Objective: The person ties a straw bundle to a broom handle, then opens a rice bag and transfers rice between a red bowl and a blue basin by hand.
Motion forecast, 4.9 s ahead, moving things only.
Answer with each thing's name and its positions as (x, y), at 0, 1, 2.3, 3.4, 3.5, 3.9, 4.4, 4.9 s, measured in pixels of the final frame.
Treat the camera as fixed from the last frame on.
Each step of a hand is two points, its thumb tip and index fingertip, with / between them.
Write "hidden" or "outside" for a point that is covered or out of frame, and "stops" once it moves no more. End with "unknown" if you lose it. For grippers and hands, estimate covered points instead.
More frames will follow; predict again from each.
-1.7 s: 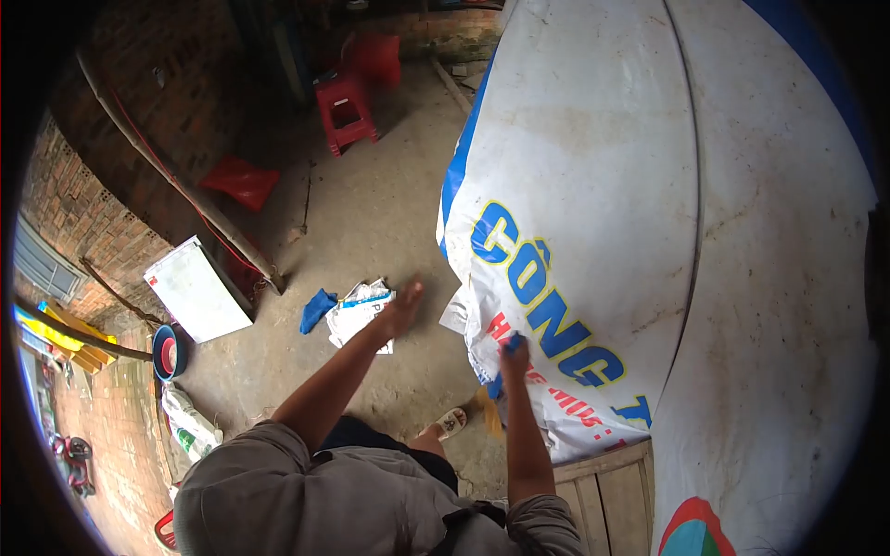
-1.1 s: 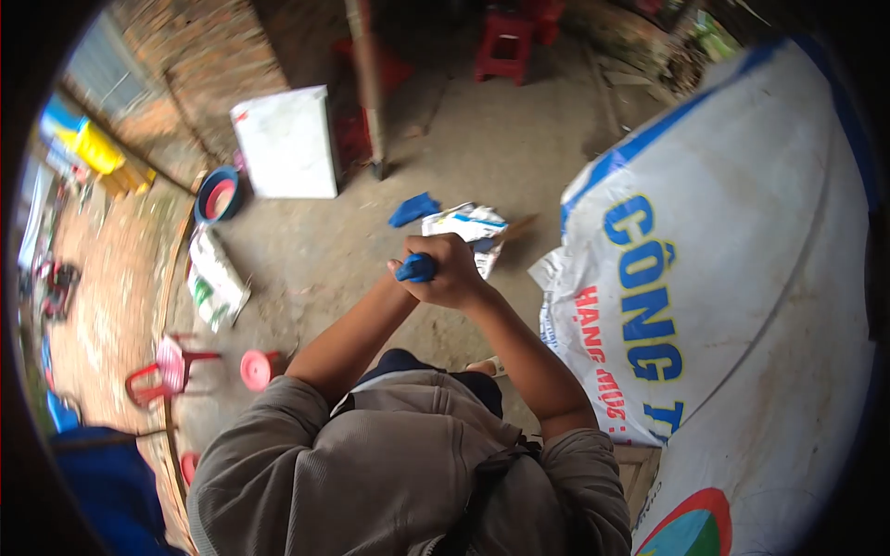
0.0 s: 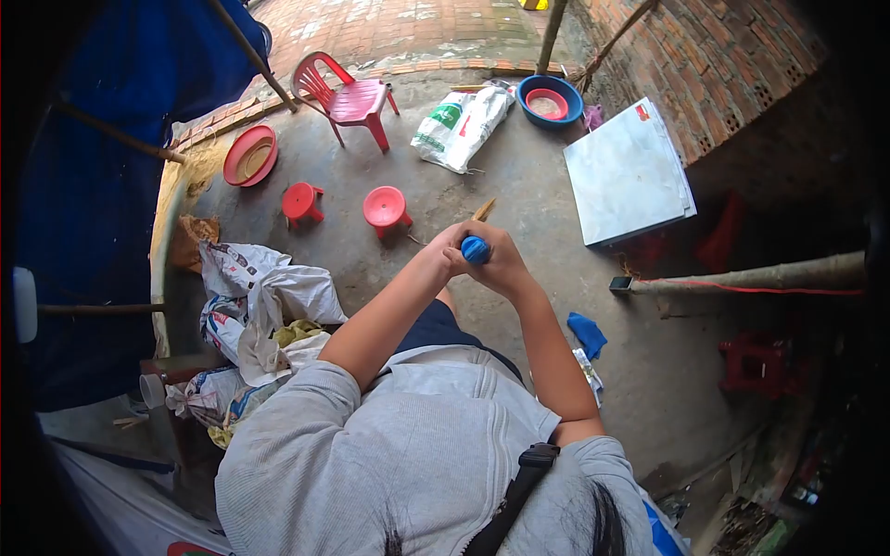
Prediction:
blue-handled straw broom: (476, 242) (525, 76) (575, 77) (603, 176) (595, 176) (651, 248) (688, 300) (705, 403)
left hand: (477, 226)/(483, 236) (525, 82)/(527, 82) (569, 102)/(567, 105) (586, 189)/(585, 193) (571, 195)/(571, 201) (621, 265)/(628, 269) (659, 315)/(658, 319) (672, 393)/(669, 395)
right hand: (448, 257)/(461, 248) (510, 63)/(519, 63) (554, 51)/(562, 54) (585, 152)/(594, 156) (590, 153)/(599, 158) (645, 238)/(653, 243) (676, 300)/(683, 303) (704, 385)/(711, 386)

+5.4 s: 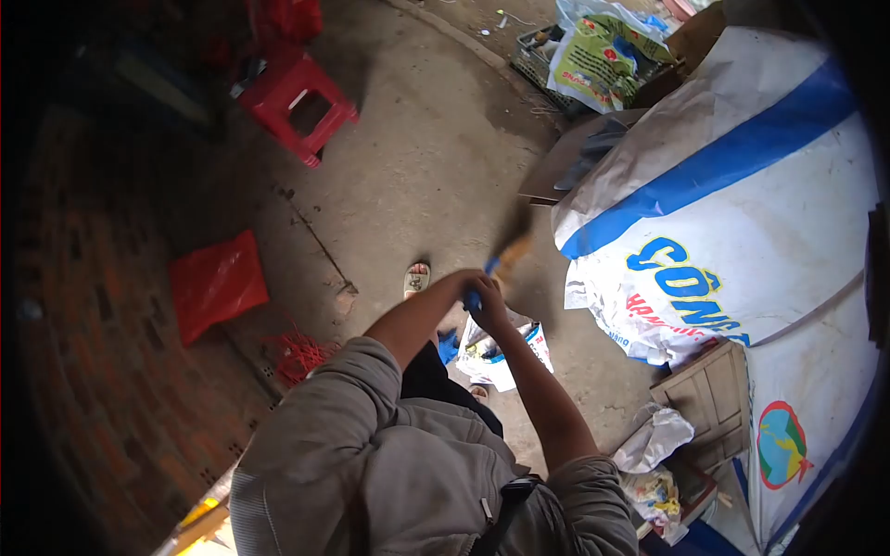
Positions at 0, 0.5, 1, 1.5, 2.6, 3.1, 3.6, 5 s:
blue-handled straw broom: (492, 265) (514, 210) (480, 126) (423, 115) (449, 0) outside outside (622, 50)
left hand: (494, 270)/(495, 277) (497, 245)/(500, 250) (474, 170)/(472, 175) (442, 121)/(452, 126) (465, 4)/(475, 8) outside outside unknown
right hand: (469, 301)/(467, 281) (474, 251)/(472, 230) (471, 143)/(474, 133) (430, 136)/(423, 130) (477, 1)/outside outside outside (636, 42)/(631, 59)

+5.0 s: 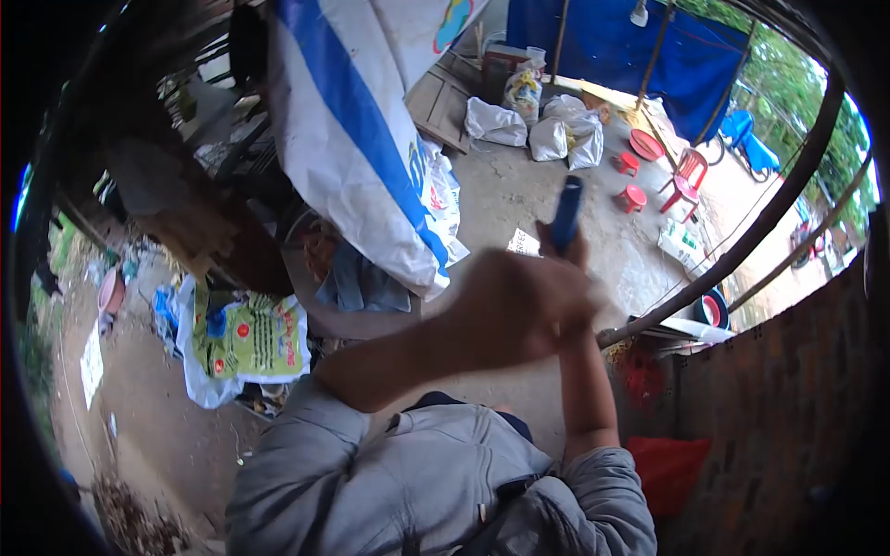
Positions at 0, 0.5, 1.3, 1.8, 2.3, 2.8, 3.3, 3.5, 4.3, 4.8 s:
blue-handled straw broom: (563, 229) (571, 227) (612, 156) (651, 155) (683, 164) (715, 177) (740, 209) (753, 224) (791, 269) (791, 307)
left hand: (583, 333)/(576, 318) (702, 173)/(676, 179) (615, 125)/(612, 118) (661, 137)/(661, 133) (698, 146)/(699, 144) (724, 153)/(728, 153) (751, 181)/(756, 184) (764, 200)/(768, 202) (799, 251)/(802, 254) (799, 294)/(801, 298)
right hand: (538, 227)/(551, 227) (614, 166)/(615, 174) (625, 121)/(628, 118) (664, 131)/(668, 127) (690, 154)/(691, 148) (714, 165)/(716, 163) (736, 196)/(739, 199) (750, 211)/(753, 213) (794, 257)/(796, 260) (797, 291)/(798, 298)

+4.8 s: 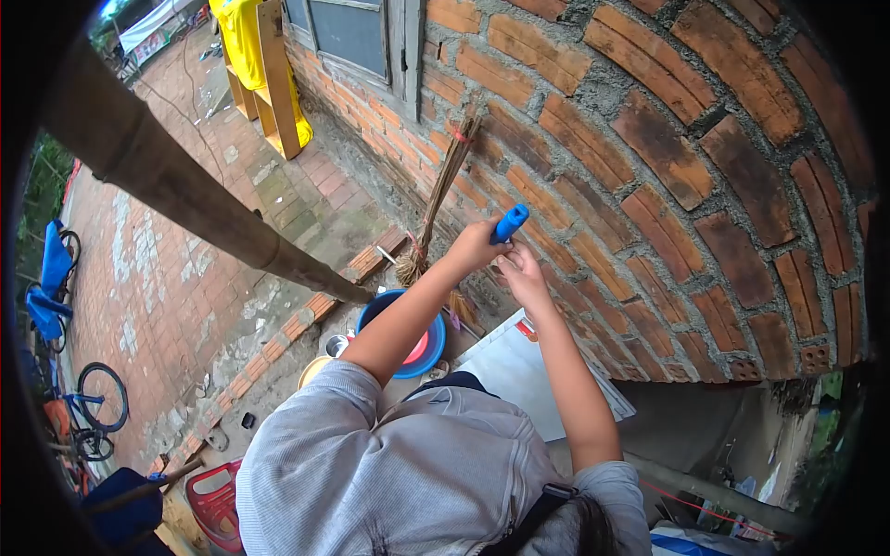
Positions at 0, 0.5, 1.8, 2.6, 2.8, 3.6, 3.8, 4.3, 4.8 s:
blue-handled straw broom: (494, 243) (480, 235) (453, 306) stops
left hand: (508, 249)/(502, 228) (498, 235)/(492, 199) outside (377, 396)/(373, 379) (443, 388)/(441, 380) outside/(679, 528) (709, 550)/(713, 520) (590, 490)/(594, 475) (494, 487)/(520, 479)
right hand: (500, 260)/(505, 241) (518, 251)/(533, 224) outside (388, 440)/(374, 409) (419, 437)/(423, 403) outside outside (517, 522)/(516, 483) (453, 499)/(468, 461)

